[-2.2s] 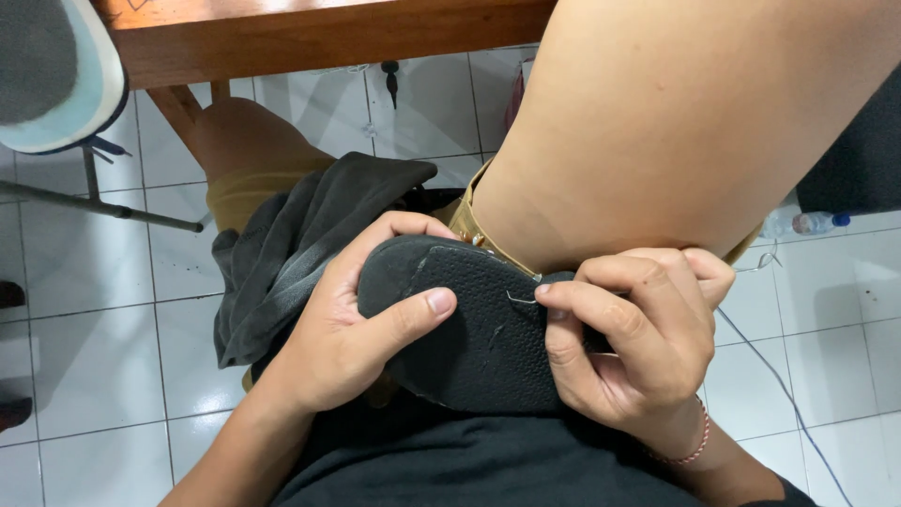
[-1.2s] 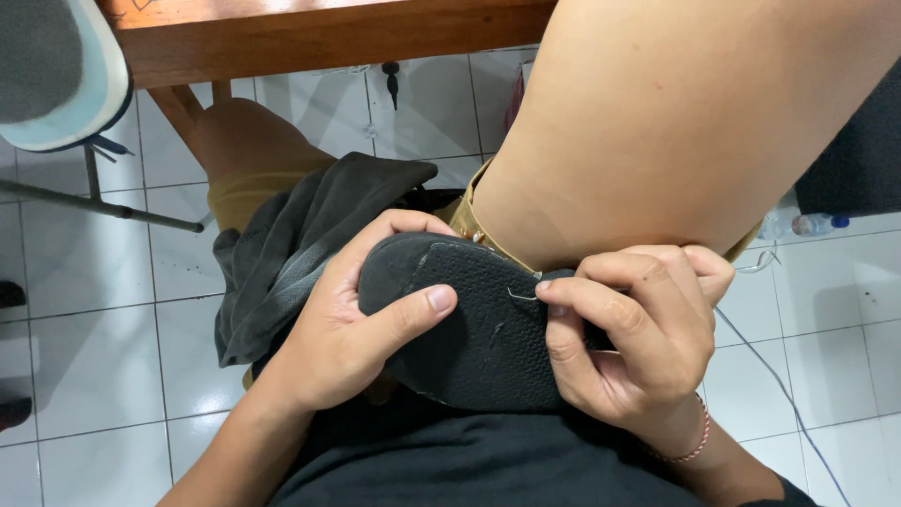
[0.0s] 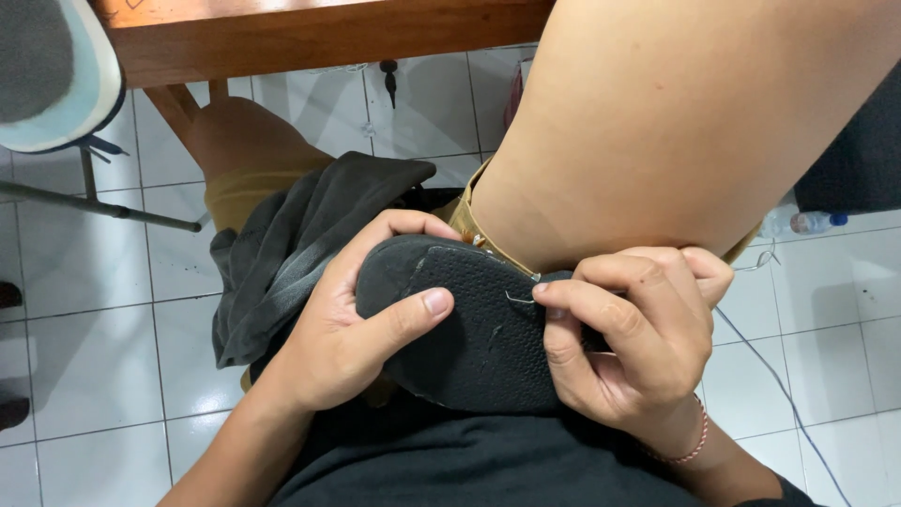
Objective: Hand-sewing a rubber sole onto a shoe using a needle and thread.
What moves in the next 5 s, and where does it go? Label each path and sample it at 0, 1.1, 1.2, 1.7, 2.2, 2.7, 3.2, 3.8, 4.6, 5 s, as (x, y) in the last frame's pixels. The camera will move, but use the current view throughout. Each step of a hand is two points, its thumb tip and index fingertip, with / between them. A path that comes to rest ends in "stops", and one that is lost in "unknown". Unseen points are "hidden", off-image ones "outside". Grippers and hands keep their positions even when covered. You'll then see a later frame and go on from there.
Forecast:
left hand: (447, 296)/(454, 241) (447, 296)/(453, 244) (447, 296)/(453, 244) (446, 293)/(452, 241) (445, 291)/(452, 244) (446, 293)/(451, 242) (445, 293)/(451, 242) (450, 302)/(448, 243) (443, 290)/(452, 240) (432, 274)/(452, 244)

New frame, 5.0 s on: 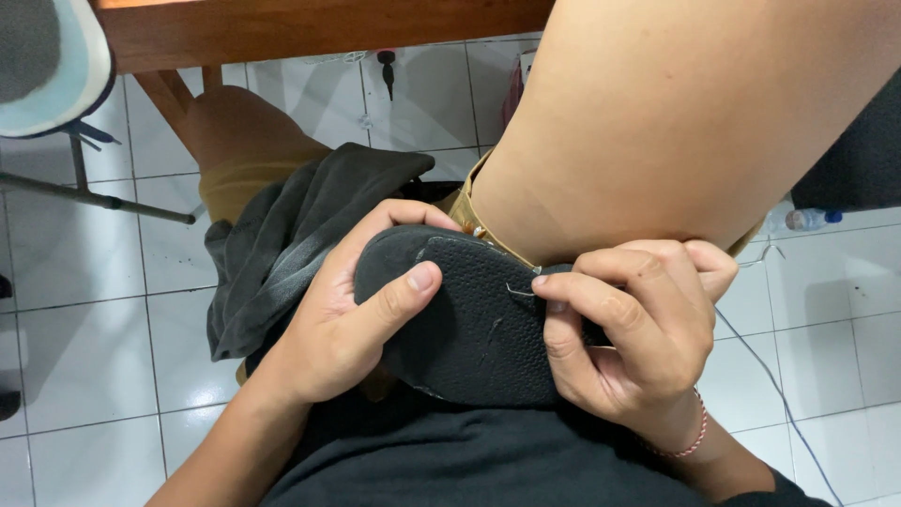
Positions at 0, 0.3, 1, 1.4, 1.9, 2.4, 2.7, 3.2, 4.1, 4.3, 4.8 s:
black rubber-soled sandal: (480, 321) (480, 322) (494, 325) (491, 327) (487, 321) (487, 321) (487, 320) (489, 320) (488, 336) (450, 324) (223, 310)
hooked metal needle tool: (534, 293) (534, 295) (554, 304) (542, 295) (536, 298) (536, 297) (535, 295) (536, 288) (561, 308) (581, 287) (377, 339)
left hand: (432, 267)/(452, 237) (432, 269)/(453, 235) (517, 332)/(468, 246) (497, 308)/(460, 244) (495, 314)/(465, 242) (495, 316)/(464, 244) (493, 313)/(463, 241) (495, 316)/(470, 242) (466, 377)/(498, 257) (397, 339)/(431, 186) (125, 256)/(220, 243)
right hand: (564, 283)/(544, 283) (564, 284)/(543, 284) (582, 289)/(571, 292) (567, 282)/(557, 282) (566, 291)/(544, 287) (568, 291)/(546, 287) (565, 291)/(545, 285) (576, 271)/(543, 280) (545, 300)/(563, 281) (566, 251)/(580, 240) (292, 445)/(278, 255)

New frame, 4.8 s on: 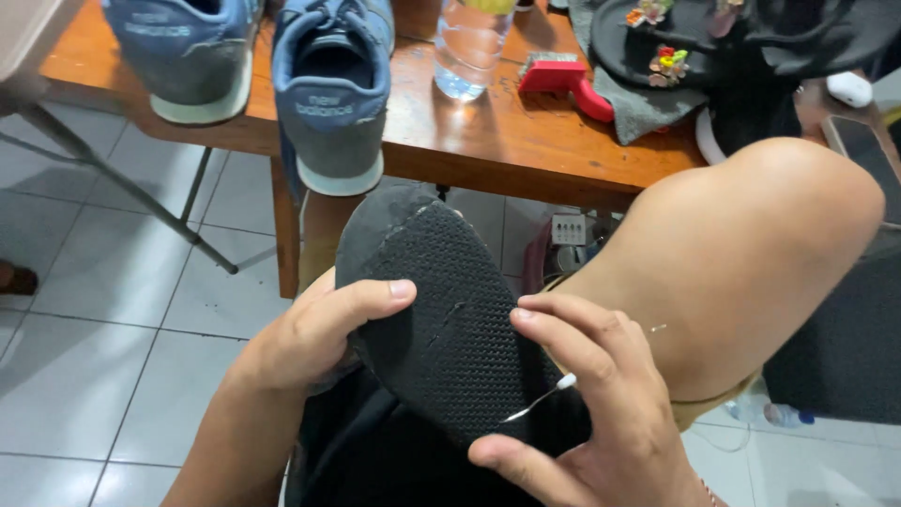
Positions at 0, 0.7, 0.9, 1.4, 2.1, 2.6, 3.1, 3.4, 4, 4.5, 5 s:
black rubber-soled sandal: (453, 338) (499, 327) (507, 324) (481, 313) (440, 333) (440, 335) (455, 338) stops
hooked metal needle tool: (566, 382) (581, 312) (597, 322) (567, 342) (547, 363) (548, 362) (546, 366) (548, 366) (548, 365) (545, 365) (541, 360)
left hand: (404, 288)/(443, 297) (449, 393)/(490, 232) (451, 378)/(499, 266) (432, 359)/(480, 290) (388, 322)/(412, 282) (395, 324)/(412, 285) (396, 340)/(407, 299) (395, 352)/(403, 310) (392, 377)/(394, 332) (402, 367)/(398, 325) (402, 364)/(395, 327)
right hand: (471, 447)/(524, 313) (543, 356)/(553, 287) (578, 366)/(569, 301) (562, 351)/(538, 324) (536, 363)/(539, 349) (530, 360)/(535, 345) (536, 357)/(537, 348) (541, 353)/(540, 349) (538, 354)/(539, 349) (536, 352)/(537, 347) (530, 348)/(531, 344)

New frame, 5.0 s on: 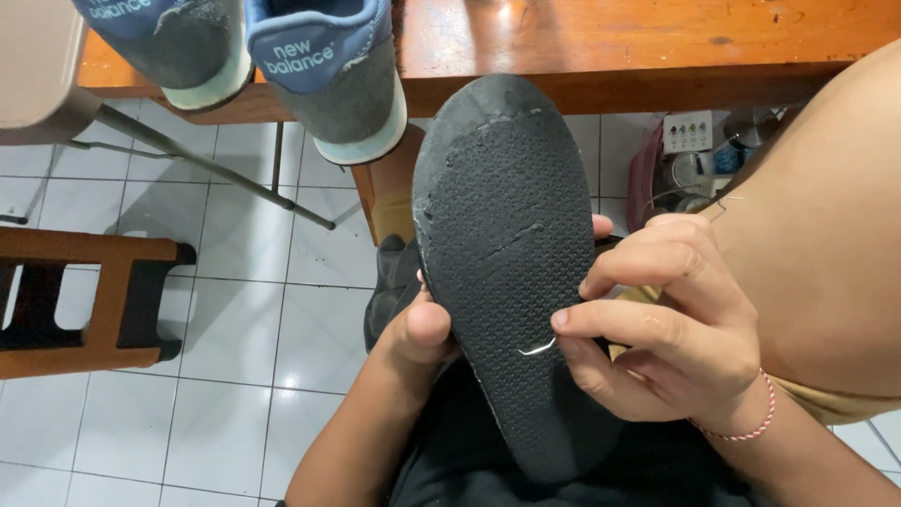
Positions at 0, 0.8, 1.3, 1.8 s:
black rubber-soled sandal: (512, 277) (489, 267) (481, 262) (480, 261)
hooked metal needle tool: (577, 337) (577, 331) (585, 307) (589, 298)
left hand: (458, 306)/(446, 269) (373, 251)/(563, 193) (358, 241)/(554, 188) (355, 239)/(554, 185)
right hand: (563, 322)/(563, 317) (570, 322)/(569, 317) (594, 299)/(592, 280) (603, 292)/(600, 273)

